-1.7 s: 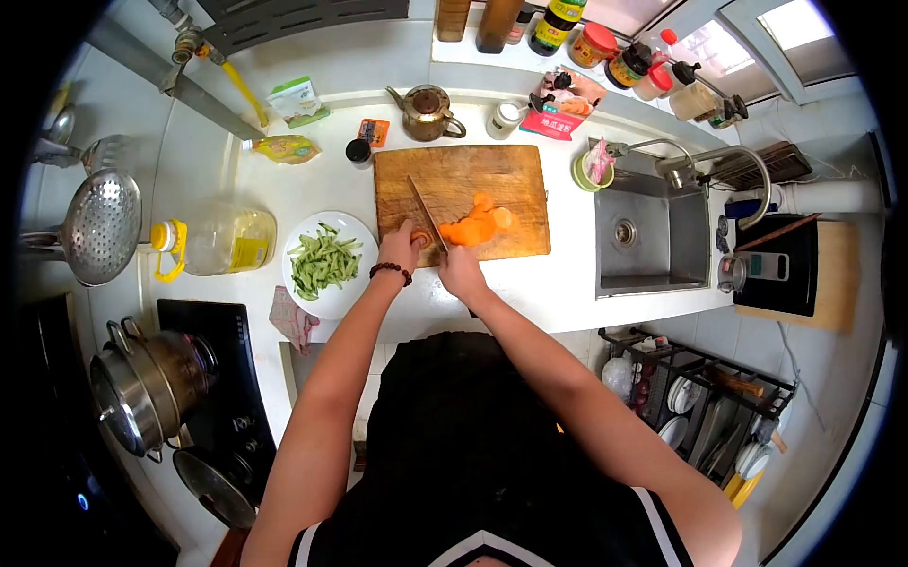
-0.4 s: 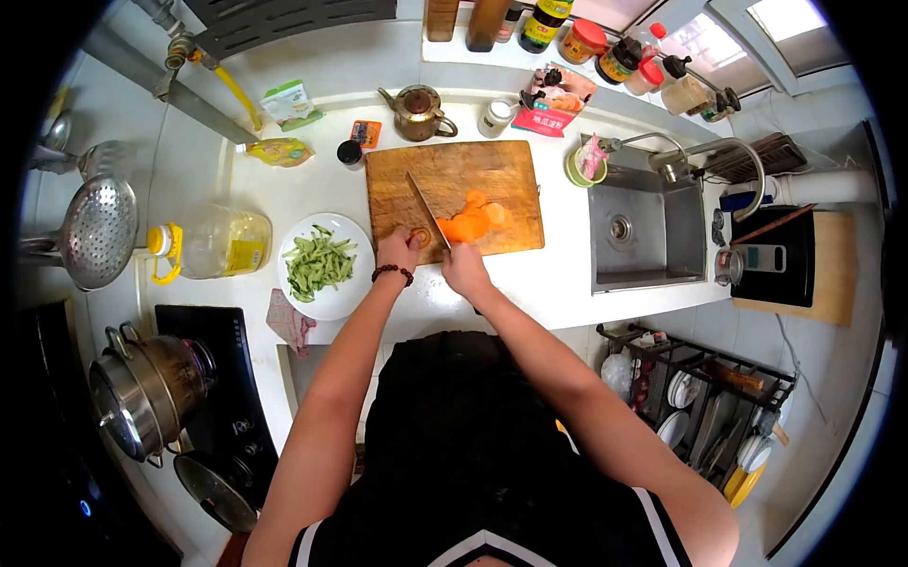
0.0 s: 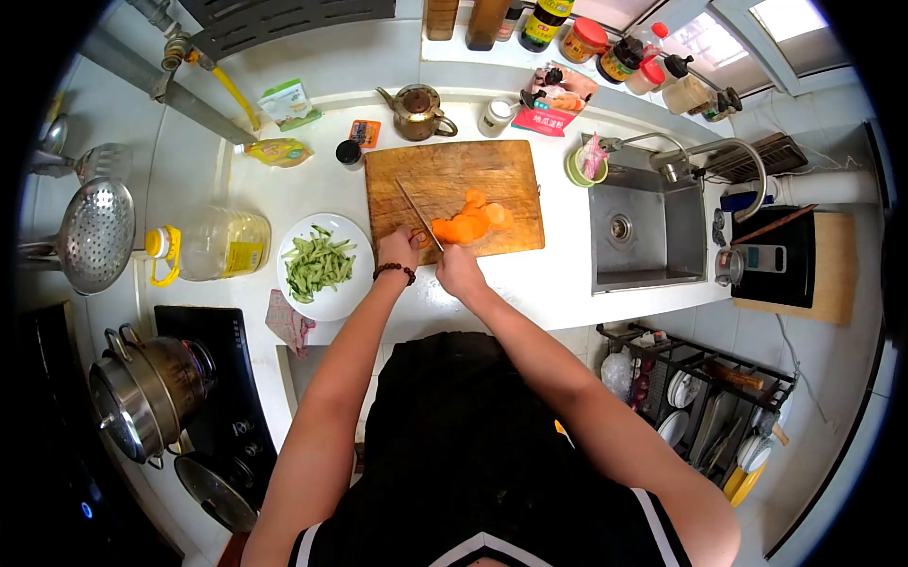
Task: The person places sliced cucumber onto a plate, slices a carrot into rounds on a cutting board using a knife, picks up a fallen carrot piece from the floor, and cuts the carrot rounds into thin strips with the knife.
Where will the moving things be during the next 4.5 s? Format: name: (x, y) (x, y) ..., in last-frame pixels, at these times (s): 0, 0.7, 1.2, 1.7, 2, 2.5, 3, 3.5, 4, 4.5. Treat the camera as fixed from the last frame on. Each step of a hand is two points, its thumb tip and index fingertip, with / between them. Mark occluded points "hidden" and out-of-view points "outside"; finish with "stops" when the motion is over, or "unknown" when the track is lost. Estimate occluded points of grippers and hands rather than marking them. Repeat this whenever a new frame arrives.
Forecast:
steel cleaver with black handle: (421, 218) (434, 214) (429, 212) (438, 210) (431, 212) (430, 212) (432, 211) (429, 209) (447, 224) (487, 232)
carrot stub: (420, 238) (419, 233) (420, 234) (421, 236) (423, 239) (423, 237) (424, 237) (422, 236) (420, 236) (458, 227)
left hand: (418, 237)/(409, 240) (413, 235)/(409, 234) (414, 231)/(411, 230) (420, 229)/(412, 222) (419, 235)/(412, 234) (417, 233)/(412, 231) (418, 235)/(413, 232) (417, 234)/(412, 230) (407, 229)/(406, 224) (471, 239)/(469, 222)
right hand: (443, 259)/(445, 264) (447, 256)/(450, 260) (441, 252)/(446, 259) (447, 250)/(453, 256) (443, 257)/(447, 261) (440, 250)/(448, 256) (442, 255)/(449, 261) (439, 248)/(449, 257) (461, 249)/(467, 254) (500, 248)/(498, 235)

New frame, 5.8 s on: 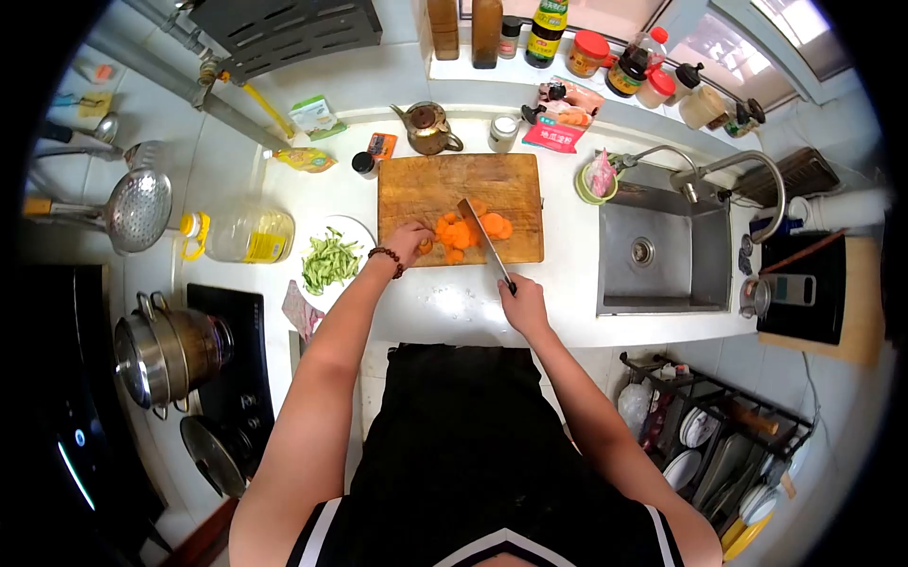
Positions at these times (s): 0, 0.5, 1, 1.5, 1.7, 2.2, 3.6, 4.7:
steel cleaver with black handle: (484, 242) (419, 228) (409, 233) (414, 227) (411, 231) (410, 229) (412, 220) (428, 226)
left hand: (419, 249)/(430, 234) (407, 252)/(400, 236) (415, 251)/(415, 236) (411, 251)/(410, 240) (407, 248)/(409, 240) (405, 246)/(409, 241) (401, 244)/(404, 243) (409, 245)/(402, 236)
right hand: (502, 281)/(506, 288) (430, 271)/(433, 263) (417, 274)/(422, 273) (424, 266)/(426, 266) (421, 272)/(424, 268) (424, 267)/(425, 266) (422, 261)/(422, 258) (432, 267)/(437, 264)

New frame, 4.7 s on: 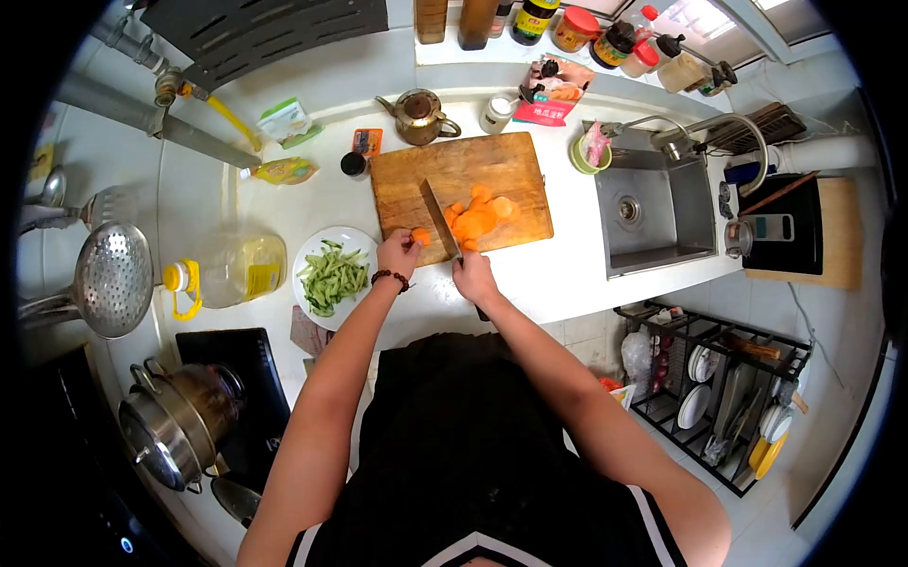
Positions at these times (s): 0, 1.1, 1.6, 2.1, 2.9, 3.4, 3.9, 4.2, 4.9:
steel cleaver with black handle: (441, 221) (419, 220) (418, 219) (417, 220) (414, 211) (414, 212) (424, 217) (425, 219) (435, 210)
right hand: (454, 263)/(457, 259) (435, 263)/(436, 262) (434, 262)/(440, 264) (433, 260)/(439, 265) (431, 256)/(435, 259) (428, 253)/(433, 259) (435, 256)/(438, 260) (438, 257)/(443, 261) (443, 252)/(451, 257)

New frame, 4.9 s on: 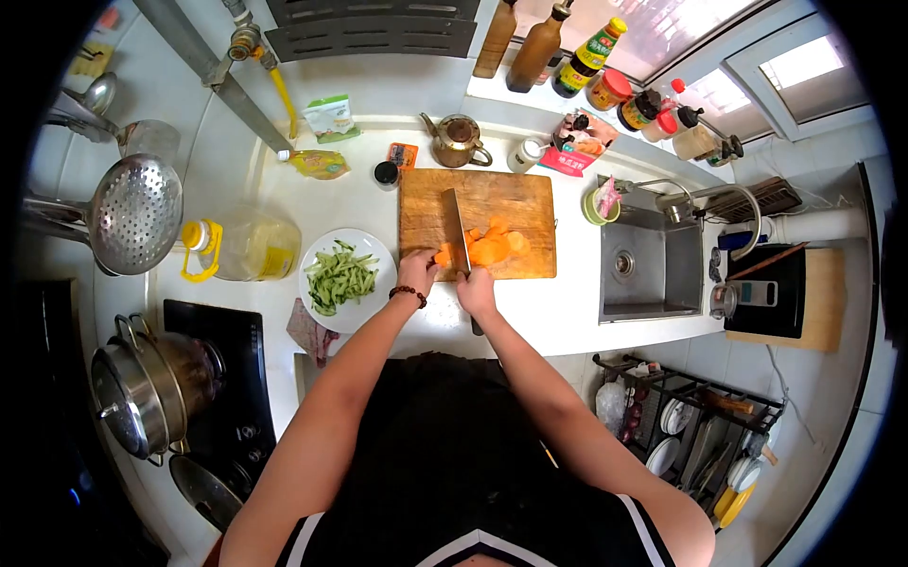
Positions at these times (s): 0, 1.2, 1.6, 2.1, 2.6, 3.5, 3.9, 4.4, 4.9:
steel cleaver with black handle: (457, 232) (441, 234) (447, 251) (445, 236) (438, 241) (467, 231) (568, 254) (561, 245) (559, 235)
left hand: (435, 265)/(434, 253) (433, 259)/(429, 250) (437, 263)/(433, 253) (433, 260)/(430, 255) (430, 261)/(428, 256) (433, 262)/(425, 249) (463, 251)/(456, 229) (495, 260)/(499, 233) (480, 257)/(500, 237)
right hand: (458, 273)/(463, 278) (448, 270)/(452, 275) (456, 289)/(459, 292) (452, 278)/(457, 285) (445, 281)/(449, 286) (471, 271)/(474, 281) (558, 289)/(558, 302) (560, 274)/(567, 288) (559, 263)/(561, 274)

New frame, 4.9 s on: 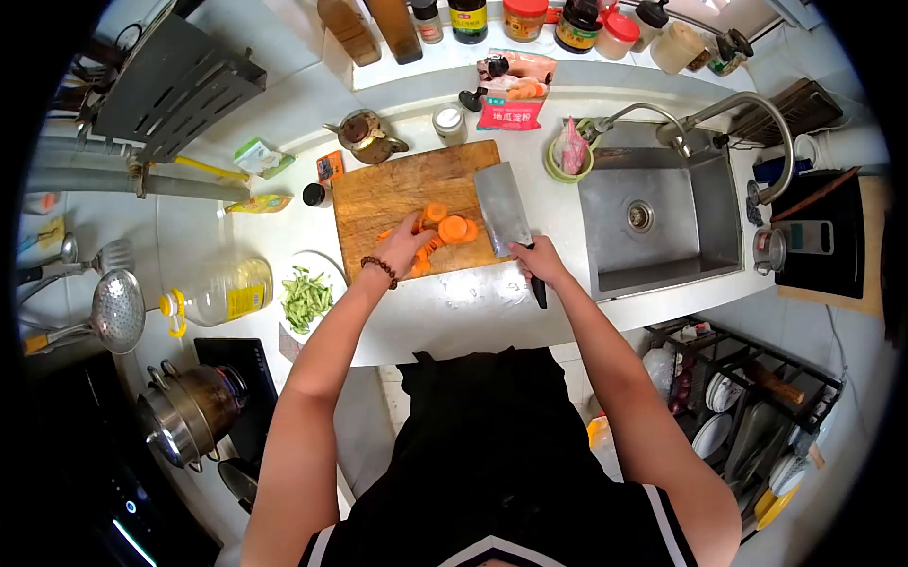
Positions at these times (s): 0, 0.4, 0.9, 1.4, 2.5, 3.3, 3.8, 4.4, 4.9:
steel cleaver with black handle: (504, 211) (491, 216) (431, 217) (449, 207) (451, 223) (451, 241) (447, 240) (535, 226) (521, 229)
pile of carrot rounds: (433, 235) (437, 233) (412, 228) (396, 239) stops
small stack of carrot rounds: hidden hidden (395, 230) (364, 229) (347, 215) (392, 220) (408, 243) (483, 231) (478, 230)
left hand: (414, 258)/(431, 231) (419, 254)/(425, 232) (399, 243)/(396, 221) (374, 234)/(361, 221) (347, 219)/(345, 214) (393, 220)/(386, 220) (407, 243)/(399, 234) (483, 230)/(473, 203) (474, 239)/(470, 208)
right hand: (509, 246)/(517, 257) (499, 253)/(509, 266) (442, 252)/(451, 261) (466, 244)/(475, 247) (457, 259)/(466, 264) (461, 275)/(467, 278) (462, 272)/(469, 274) (537, 263)/(540, 268) (525, 267)/(530, 273)

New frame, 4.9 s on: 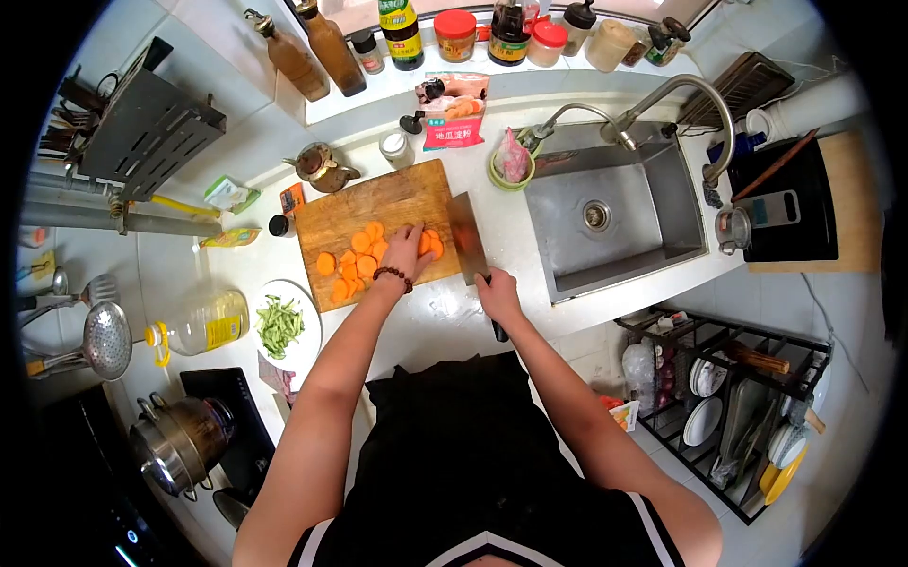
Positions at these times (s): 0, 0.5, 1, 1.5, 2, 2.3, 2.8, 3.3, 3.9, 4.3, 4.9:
steel cleaver with black handle: (470, 240) (452, 238) (446, 233) (462, 241) (454, 239) (442, 237) (429, 248) (414, 257) (425, 238) stops
small stack of carrot rounds: (430, 245) (425, 241) (425, 239) (434, 253) (430, 252) (433, 253) (420, 255) (395, 262) (431, 257) hidden hidden
left hand: (427, 253)/(421, 225) (427, 253)/(419, 227) (428, 252)/(423, 226) (437, 265)/(443, 241) (431, 266)/(427, 240) (434, 263)/(430, 247) (421, 253)/(417, 241) (381, 270)/(388, 255) (430, 259)/(430, 253) stops
right hand: (477, 275)/(482, 280) (463, 273)/(470, 279) (462, 271)/(469, 274) (472, 277)/(480, 285) (472, 277)/(479, 280) (463, 277)/(470, 279) (452, 288)/(462, 285) (452, 300)/(459, 292) (450, 280)/(455, 277) stops

